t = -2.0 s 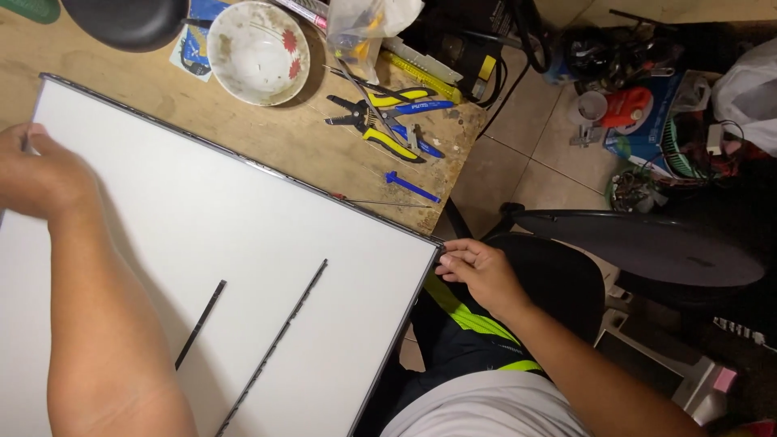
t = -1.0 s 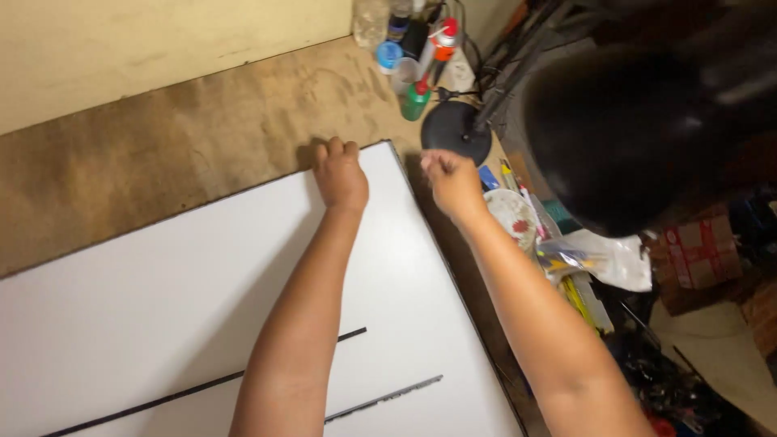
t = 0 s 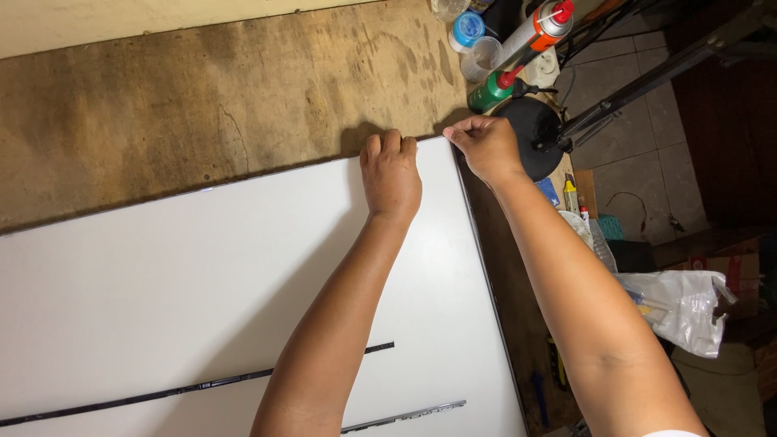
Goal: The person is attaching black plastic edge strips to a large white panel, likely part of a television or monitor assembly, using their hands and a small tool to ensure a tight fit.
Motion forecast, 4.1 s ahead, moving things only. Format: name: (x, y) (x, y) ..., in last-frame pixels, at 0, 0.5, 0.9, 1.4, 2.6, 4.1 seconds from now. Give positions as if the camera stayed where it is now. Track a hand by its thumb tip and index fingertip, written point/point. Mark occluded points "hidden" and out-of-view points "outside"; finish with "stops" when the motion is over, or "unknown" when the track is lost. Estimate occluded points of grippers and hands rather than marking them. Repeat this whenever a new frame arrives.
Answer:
large white panel: (243, 322) (252, 319) (251, 318) (254, 318) (262, 319) (263, 351)
black plastic edge strip: (486, 285) (487, 281) (485, 280) (486, 278) (488, 283) (514, 364)
left hand: (408, 152)/(409, 148) (411, 151)/(412, 150) (412, 147)/(412, 147) (421, 141)/(431, 145) (457, 162)/(443, 135) (475, 184)/(476, 179)
right hand: (451, 131)/(451, 131) (463, 128)/(458, 128) (452, 129)/(449, 129) (454, 134)/(454, 128) (465, 199)/(464, 196) (503, 230)/(500, 222)

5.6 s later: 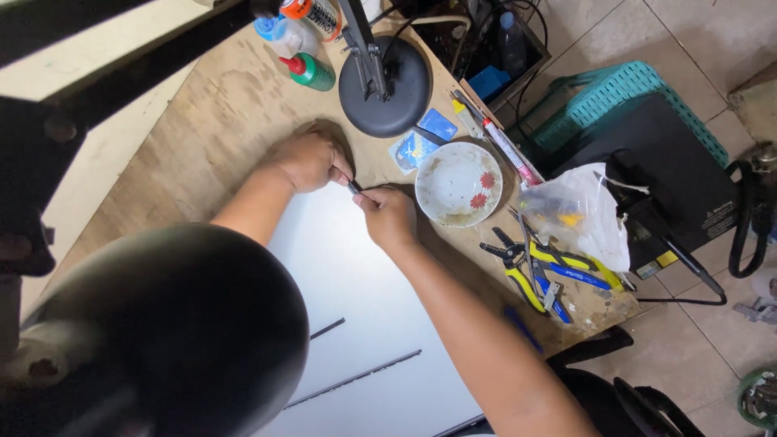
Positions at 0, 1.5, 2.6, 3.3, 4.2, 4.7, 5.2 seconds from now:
large white panel: (328, 322) (247, 381) (282, 371) (249, 387) outside outside outside
black plastic edge strip: (362, 194) (426, 284) (460, 273) (423, 245) (425, 272) (413, 338) (417, 362)
left hand: (350, 175)/(359, 178) (375, 407)/(367, 381) outside outside outside outside outside
right hand: (358, 196)/(360, 194) (449, 333)/(460, 310) (504, 384)/(509, 368) (444, 285)/(453, 273) (433, 283)/(434, 266) (405, 343)/(411, 325) (425, 353)/(422, 343)

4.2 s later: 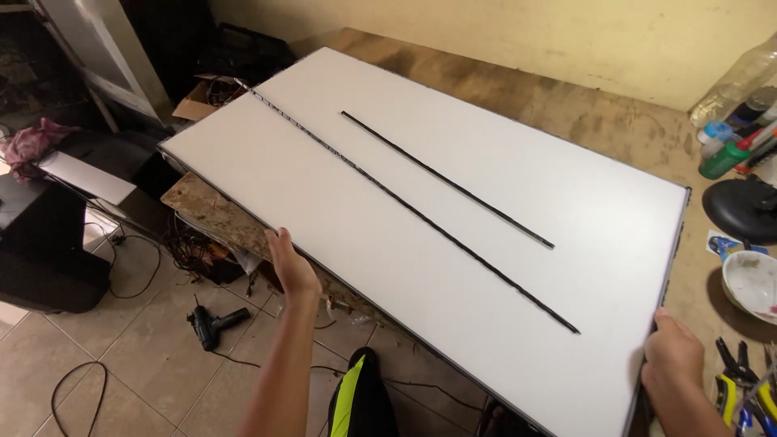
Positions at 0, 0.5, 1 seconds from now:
large white panel: (437, 212) (429, 186) (471, 249)
black plastic edge strip: (663, 303) (598, 320) (584, 333)
left hand: (281, 230)/(264, 232) (255, 176)/(250, 178) (462, 334)/(465, 327)
right hand: (658, 316)/(657, 315) (599, 310)/(603, 313) (614, 333)/(614, 327)

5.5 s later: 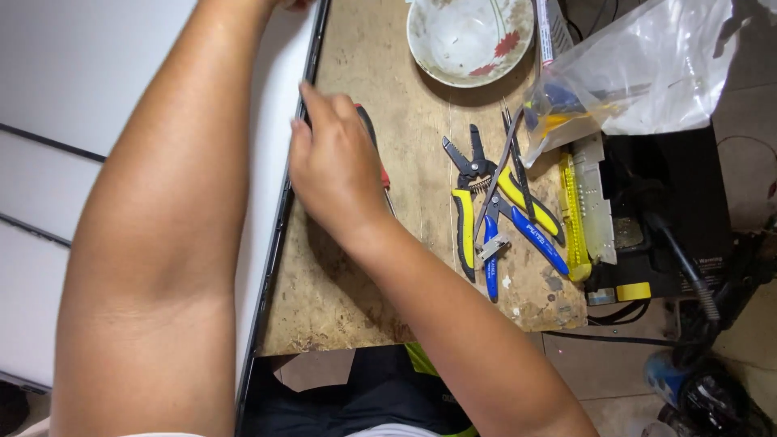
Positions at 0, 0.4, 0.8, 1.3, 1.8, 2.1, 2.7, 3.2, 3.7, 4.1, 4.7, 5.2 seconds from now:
large white panel: (85, 158) (78, 115) (66, 117) (50, 116) (61, 108) (68, 101) (86, 112) (95, 109) (91, 108) (95, 102) (101, 104) (92, 111)
black plastic edge strip: (285, 194) (282, 188) (291, 164) (285, 173) (281, 166) stops
right hand: (304, 125)/(312, 86) (286, 101)/(308, 57) (319, 41)/(328, 18) (325, 38)/(320, 19) (318, 34)/(315, 21) (311, 37)/(312, 19) (307, 38)/(310, 23) (308, 38)/(311, 21) (309, 37)/(312, 22) (308, 37)/(311, 22) (309, 36)/(311, 21) (320, 47)/(312, 30)

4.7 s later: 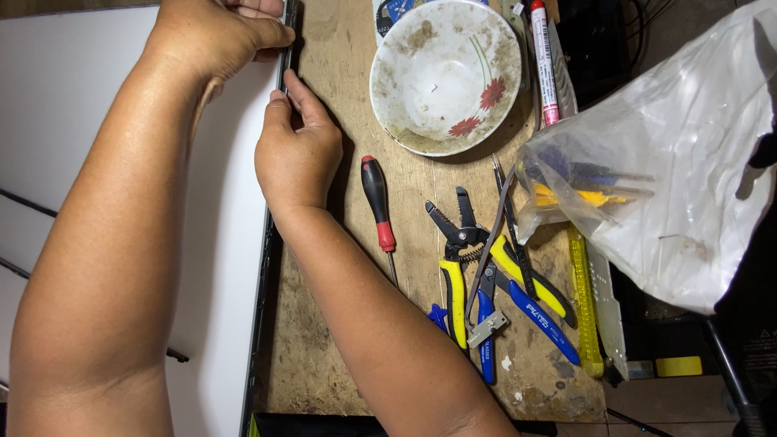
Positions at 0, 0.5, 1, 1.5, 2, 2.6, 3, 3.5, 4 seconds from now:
large white panel: (85, 206) (79, 212) (60, 216) (48, 230) (49, 260) (42, 254) (46, 248) (53, 244) (54, 246)
black plastic edge strip: (267, 225) (268, 222) (275, 222) (277, 231) (276, 244) (272, 243) (278, 229) (281, 226) (284, 221)
left hand: (288, 38)/(277, 13) (283, 33)/(279, 14) (282, 24)/(282, 14) (271, 78)/(270, 67) (277, 219)/(272, 187) (269, 216)/(273, 186) (284, 52)/(284, 37) (281, 43)/(276, 39) (288, 48)/(287, 35)
right hand: (281, 96)/(286, 74) (294, 104)/(290, 82) (293, 103)/(289, 83) (299, 107)/(294, 83) (276, 98)/(293, 77) (277, 99)/(291, 79) (303, 104)/(288, 81) stops

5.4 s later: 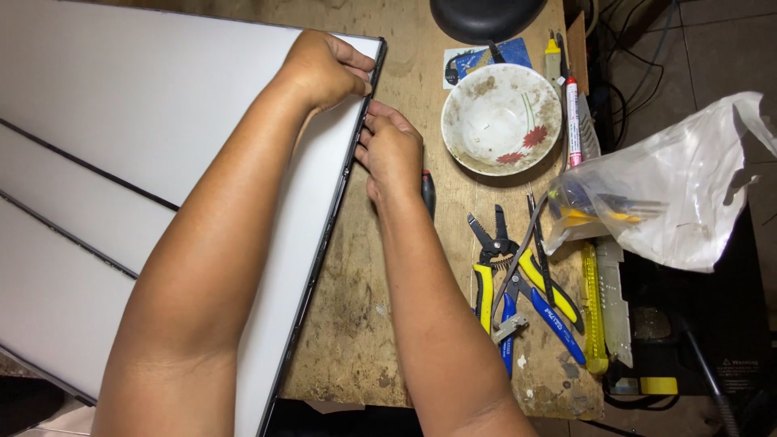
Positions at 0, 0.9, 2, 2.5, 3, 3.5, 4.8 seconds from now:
large white panel: (134, 200) (100, 232) (35, 262) outside outside stops
black plastic edge strip: (330, 218) (332, 226) (333, 234) (320, 255) (324, 263) (321, 267) (323, 254)
red and black screwdriver: (429, 200) (429, 200) (429, 200) (429, 200) (429, 200) (429, 200) (475, 212)
left hand: (367, 91)/(372, 68) (324, 217)/(329, 197) (319, 189)/(331, 181) (312, 196)/(323, 194) (323, 227)/(321, 206) (324, 238)/(324, 212) (464, 304)/(460, 273)
right hand: (374, 117)/(365, 101) (352, 111)/(360, 102) (358, 101)/(358, 102) (329, 79)/(335, 65) (489, 355)/(490, 343) (465, 382)/(479, 373) (551, 362)/(543, 308)

